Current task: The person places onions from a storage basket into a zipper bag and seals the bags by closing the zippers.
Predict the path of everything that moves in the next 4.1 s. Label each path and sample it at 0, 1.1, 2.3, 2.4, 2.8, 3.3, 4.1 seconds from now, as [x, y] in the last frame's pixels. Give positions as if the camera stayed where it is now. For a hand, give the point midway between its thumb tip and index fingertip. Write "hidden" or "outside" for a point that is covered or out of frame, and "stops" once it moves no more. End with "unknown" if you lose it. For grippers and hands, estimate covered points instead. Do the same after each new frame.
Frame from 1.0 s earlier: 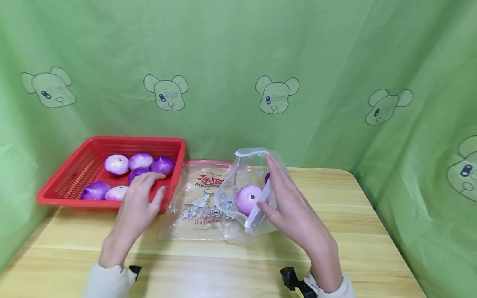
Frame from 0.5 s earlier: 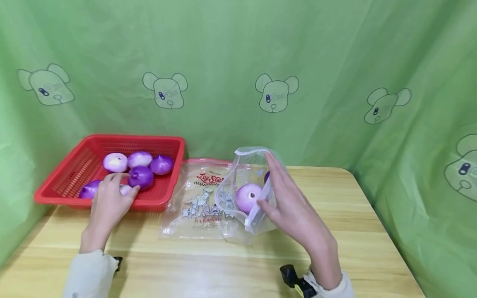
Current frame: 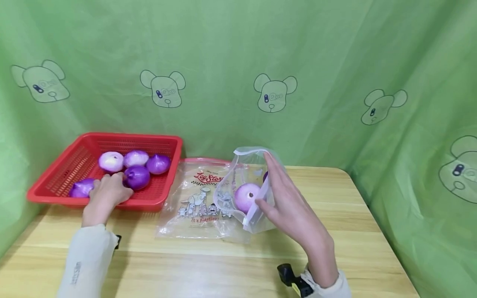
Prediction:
purple onion with pale base: [113, 190] [118, 178] [150, 171] [155, 171] [171, 174] [193, 174] [232, 194]
left hand: [142, 187] [139, 177] [167, 168] [170, 167] [187, 170] [209, 171] [244, 195]

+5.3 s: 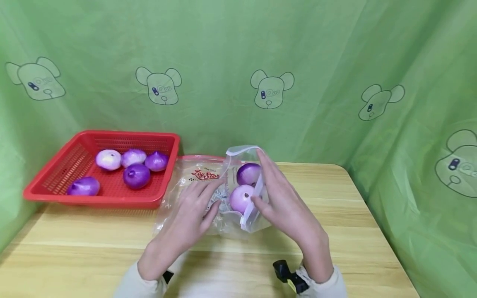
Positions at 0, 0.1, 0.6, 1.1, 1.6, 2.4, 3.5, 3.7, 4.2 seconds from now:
purple onion: [84, 187] [84, 187] [84, 187] [84, 187] [84, 187] [84, 187] [96, 182] [98, 182] [102, 171]
clear bag with white zipper: [246, 189] [246, 188] [250, 187] [252, 187] [252, 186] [253, 189] [255, 189] [255, 189] hidden
left hand: [235, 189] [232, 188] [212, 176] [189, 169] [164, 168] [131, 173] unknown

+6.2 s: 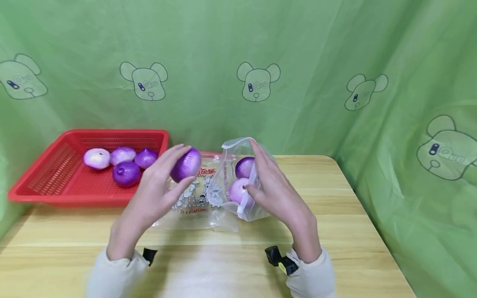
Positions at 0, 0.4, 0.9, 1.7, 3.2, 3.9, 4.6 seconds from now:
purple onion: [186, 165] [210, 178] [228, 187] [231, 184] [238, 189] stops
left hand: [205, 163] [233, 180] [248, 188] [247, 186] [195, 165] [167, 158] [152, 165]

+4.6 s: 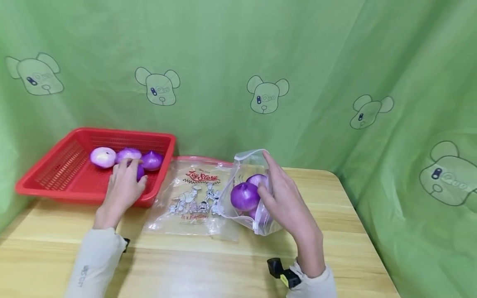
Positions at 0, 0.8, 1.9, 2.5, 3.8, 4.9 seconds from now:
dark purple onion: [136, 171] [133, 172] [140, 167] [148, 165] [197, 175] [232, 182]
clear bag with white zipper: [250, 192] [249, 193] [249, 194] hidden [245, 195] [239, 201]
left hand: [157, 167] [151, 167] [152, 165] [167, 162] [219, 176] [236, 192]

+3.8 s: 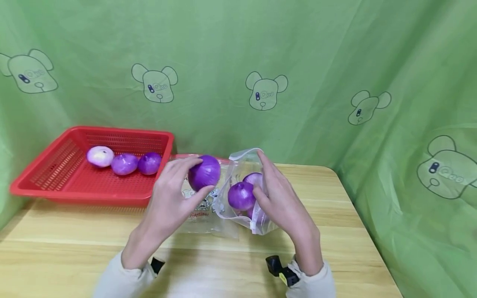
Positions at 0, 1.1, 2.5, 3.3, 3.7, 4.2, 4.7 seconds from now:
purple onion with pale base: [253, 180] hidden [281, 165] [285, 174] [284, 176] [283, 173] [275, 185]
purple onion: [241, 195] [241, 195] [256, 192] [254, 201] stops
dark purple onion: [203, 173] [234, 179] [249, 163] hidden hidden hidden hidden
clear bag with white zipper: [246, 192] [240, 198] [265, 175] [277, 192] [274, 194] [272, 198] [268, 201]
left hand: [220, 173] [237, 189] [247, 184] [262, 180] [261, 183] [258, 183] [253, 181]
right hand: [268, 166] [259, 172] [305, 155] [262, 177] [264, 179] [274, 176] [288, 170]

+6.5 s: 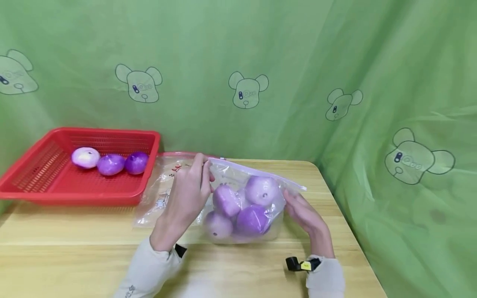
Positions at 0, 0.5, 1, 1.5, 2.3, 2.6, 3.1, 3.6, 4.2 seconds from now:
purple onion with pale base: [262, 190] [301, 172] [293, 175] [288, 179] stops
purple onion: [227, 200] [267, 181] [270, 179] [264, 174] stops
clear bag with white zipper: [246, 203] [292, 187] stops
Toy Story bag with red zipper: [171, 191] [171, 191] [171, 191] [173, 198] [186, 195] [187, 187] [189, 161] [150, 180] [163, 184]
left hand: [223, 166] [234, 168] [216, 218] [217, 230] [216, 229] [219, 222] [210, 185] [166, 163] [200, 181]
right hand: [291, 182] [326, 171] [322, 160] [255, 176] [234, 179] [234, 168] [233, 150] [197, 188] [192, 179]

